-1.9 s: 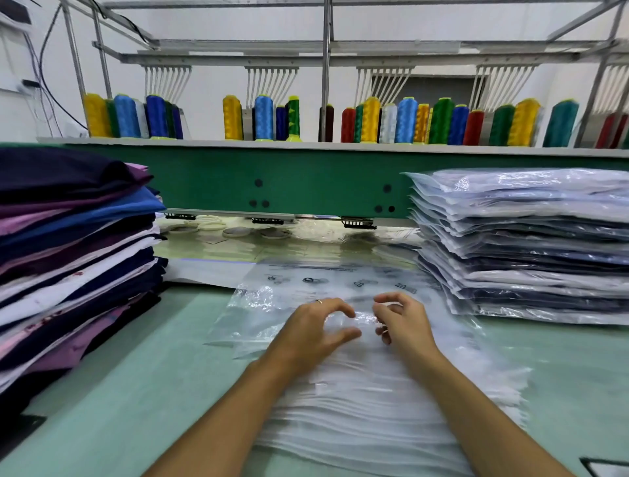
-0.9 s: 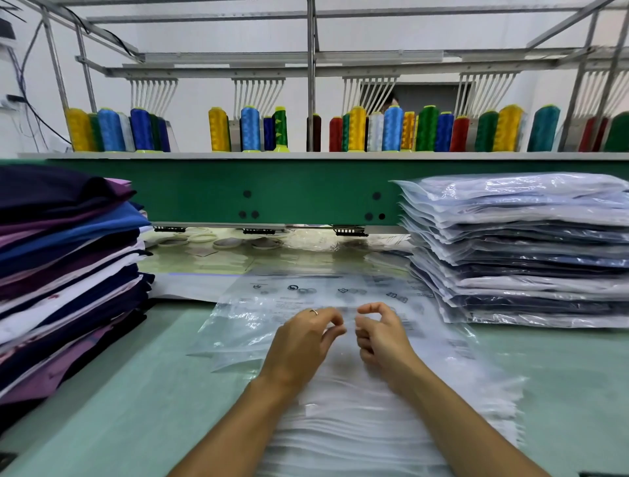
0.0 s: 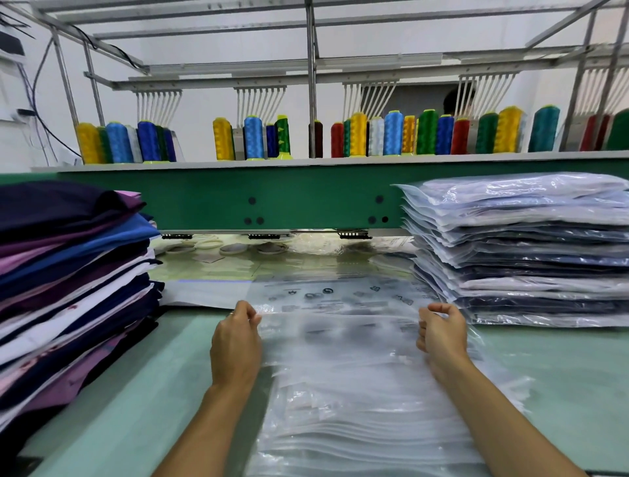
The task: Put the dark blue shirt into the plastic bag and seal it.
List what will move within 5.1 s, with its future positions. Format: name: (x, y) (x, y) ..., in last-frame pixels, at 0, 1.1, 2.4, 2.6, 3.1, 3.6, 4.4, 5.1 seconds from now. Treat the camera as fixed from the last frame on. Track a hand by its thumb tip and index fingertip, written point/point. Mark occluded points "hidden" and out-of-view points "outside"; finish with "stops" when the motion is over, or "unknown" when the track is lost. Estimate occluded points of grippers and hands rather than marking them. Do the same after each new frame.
dark blue shirt: (57, 204) (57, 204) (57, 204) (57, 204) (57, 204) (57, 204) outside outside
clear plastic zip bag: (344, 320) (334, 324) (332, 328) (322, 309) stops
left hand: (253, 315)/(251, 322) (284, 322)/(280, 327) (270, 346)/(287, 323) (305, 356)/(302, 338) (302, 346)/(288, 331) (73, 212)/(78, 194) outside outside
right hand: (421, 315)/(426, 311) (375, 328)/(375, 320) (382, 343)/(371, 333) (349, 349)/(361, 354) (354, 325)/(351, 329) (153, 235)/(145, 233) (76, 221)/(64, 209) (87, 219)/(112, 218)

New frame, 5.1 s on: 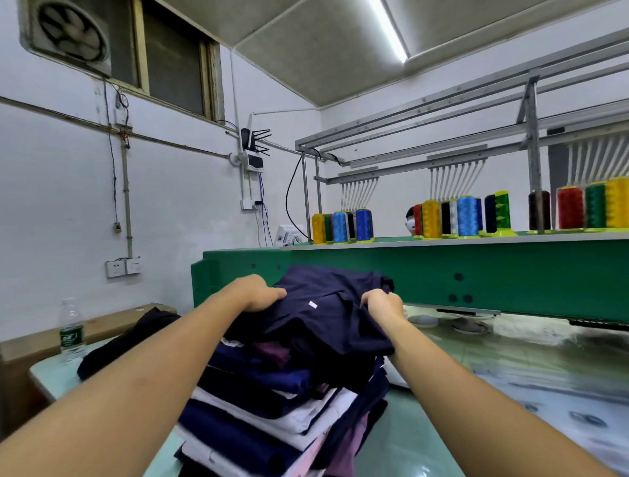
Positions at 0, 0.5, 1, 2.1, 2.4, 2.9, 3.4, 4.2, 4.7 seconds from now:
dark blue shirt: (319, 307) (327, 326) (349, 332) outside outside outside outside outside outside
clear plastic zip bag: (560, 413) (560, 413) (560, 413) (607, 465) (579, 451) (565, 449) (566, 443) (579, 444) (581, 441)
left hand: (282, 289)/(256, 294) (309, 284)/(317, 260) (361, 286)/(341, 294) outside outside outside (628, 458)/outside outside outside
right hand: (362, 305)/(371, 302) (353, 293)/(342, 283) (360, 298)/(357, 287) outside outside outside outside outside outside

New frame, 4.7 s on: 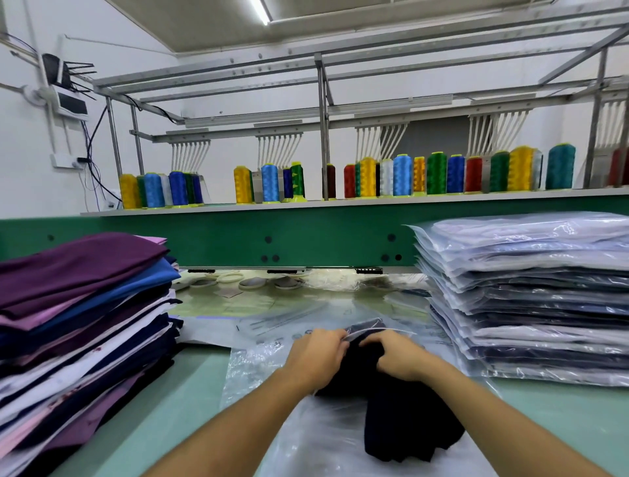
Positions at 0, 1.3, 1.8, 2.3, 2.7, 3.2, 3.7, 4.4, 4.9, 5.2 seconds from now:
dark blue shirt: (393, 398) (322, 375) (297, 362) (315, 370) (296, 357) (305, 361) (293, 368) (294, 383) (294, 386) (303, 386)
clear plastic zip bag: (324, 354) (307, 350) (299, 352) (308, 355) (300, 356) (307, 359) (292, 369) (293, 383) (294, 386) (303, 386)
left hand: (346, 340)/(344, 344) (337, 319)/(338, 324) (337, 329)/(338, 336) (335, 332)/(339, 331) (332, 356)/(341, 350) (314, 418)/(300, 399) (279, 420)/(266, 411) (212, 446)/(225, 442) (210, 419)/(214, 431) (249, 362)/(251, 353)
right hand: (381, 366)/(360, 343) (320, 339)/(322, 328) (331, 349)/(335, 349) (331, 365)/(335, 349) (312, 387)/(305, 370) (355, 401)/(354, 389) (362, 403)/(369, 395) (394, 431)/(367, 427) (377, 394)/(393, 409) (344, 344)/(347, 345)

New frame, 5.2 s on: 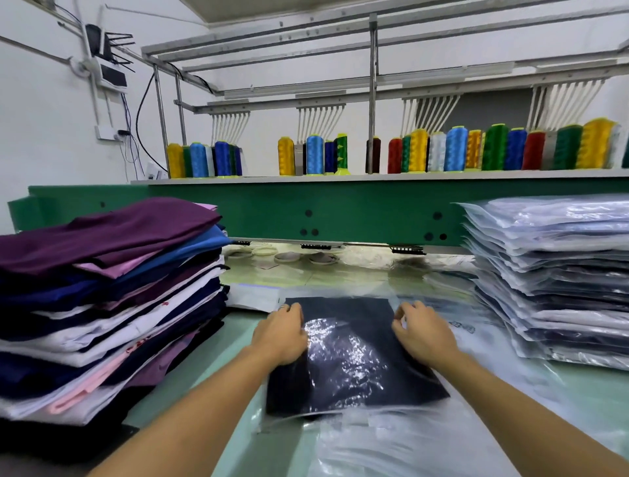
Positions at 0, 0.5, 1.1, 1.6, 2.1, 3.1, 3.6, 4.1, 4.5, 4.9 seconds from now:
dark blue shirt: (349, 354) (346, 351) (346, 351) (346, 351) (346, 351) (349, 349) (362, 348) (368, 350) (370, 348) (351, 340)
clear plastic zip bag: (349, 354) (346, 351) (346, 351) (346, 351) (346, 351) (349, 348) (362, 348) (366, 350) (367, 347) (351, 340)
left hand: (300, 327)/(301, 319) (334, 303)/(333, 289) (324, 303)/(293, 297) (322, 316)/(305, 300) (322, 361)/(314, 344) (304, 356)/(300, 355) (313, 344)/(315, 331) (321, 346)/(321, 332) (307, 339)/(306, 322) (278, 328)/(275, 319)
right hand: (393, 317)/(396, 319) (337, 303)/(336, 289) (359, 302)/(375, 293) (346, 312)/(351, 293) (332, 371)/(338, 345) (356, 362)/(359, 339) (339, 376)/(333, 352) (316, 363)/(320, 358) (324, 354)/(325, 356) (345, 347)/(345, 350)

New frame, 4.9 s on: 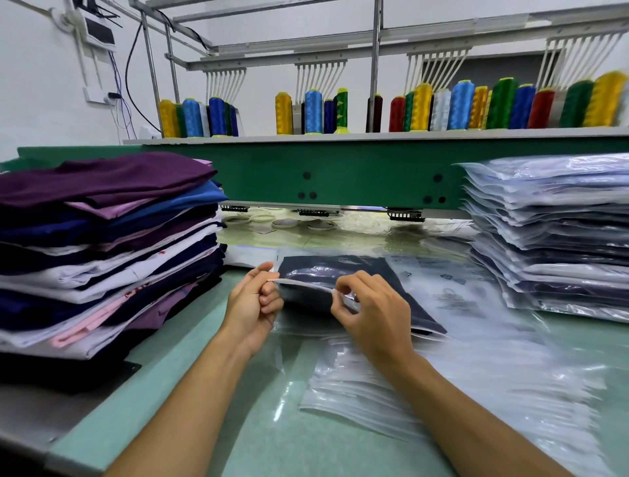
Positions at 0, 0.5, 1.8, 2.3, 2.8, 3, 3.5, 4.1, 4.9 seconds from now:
dark blue shirt: (346, 290) (330, 285) (329, 288) (331, 284) (346, 277) (346, 276) (361, 222) (369, 164) (538, 137)
clear plastic zip bag: (346, 290) (330, 285) (329, 287) (331, 284) (346, 277) (346, 277) (359, 219) (368, 165) (538, 137)
left hand: (274, 275)/(271, 267) (259, 279)/(251, 272) (241, 285)/(234, 285) (242, 283)/(237, 283) (324, 278)/(322, 273) (311, 269)/(306, 258) (328, 190)/(341, 170) (310, 142)/(311, 133) (460, 125)/(461, 121)
right hand: (339, 292)/(340, 294) (365, 288)/(366, 287) (403, 282)/(406, 285) (403, 277)/(406, 279) (372, 281)/(370, 276) (366, 281)/(364, 279) (394, 258)/(389, 270) (404, 206)/(402, 202) outside/(626, 129)

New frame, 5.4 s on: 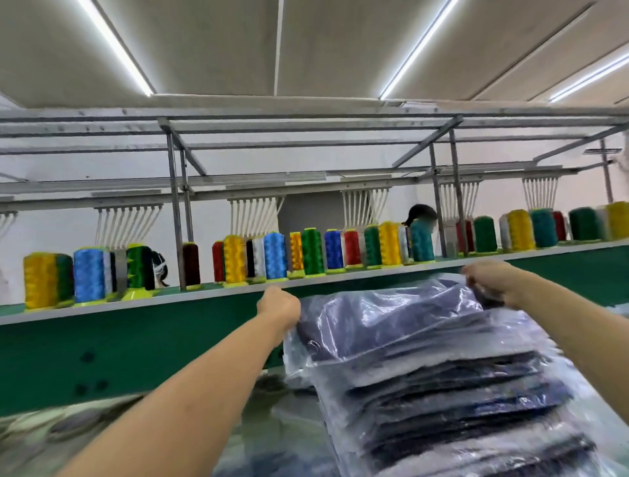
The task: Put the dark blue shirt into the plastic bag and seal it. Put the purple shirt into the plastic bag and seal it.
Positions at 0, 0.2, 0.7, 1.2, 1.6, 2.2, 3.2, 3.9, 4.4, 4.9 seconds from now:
left hand: (288, 305)/(293, 303) (298, 304)/(295, 301) (317, 305)/(322, 308) (321, 312)/(326, 309) (309, 312)/(312, 303) (239, 374)/(219, 387) outside outside outside outside
right hand: (472, 280)/(466, 284) (470, 279)/(460, 279) (413, 289)/(418, 292) (413, 285)/(413, 292) (402, 277)/(404, 281) (263, 374)/(272, 372) outside outside outside outside

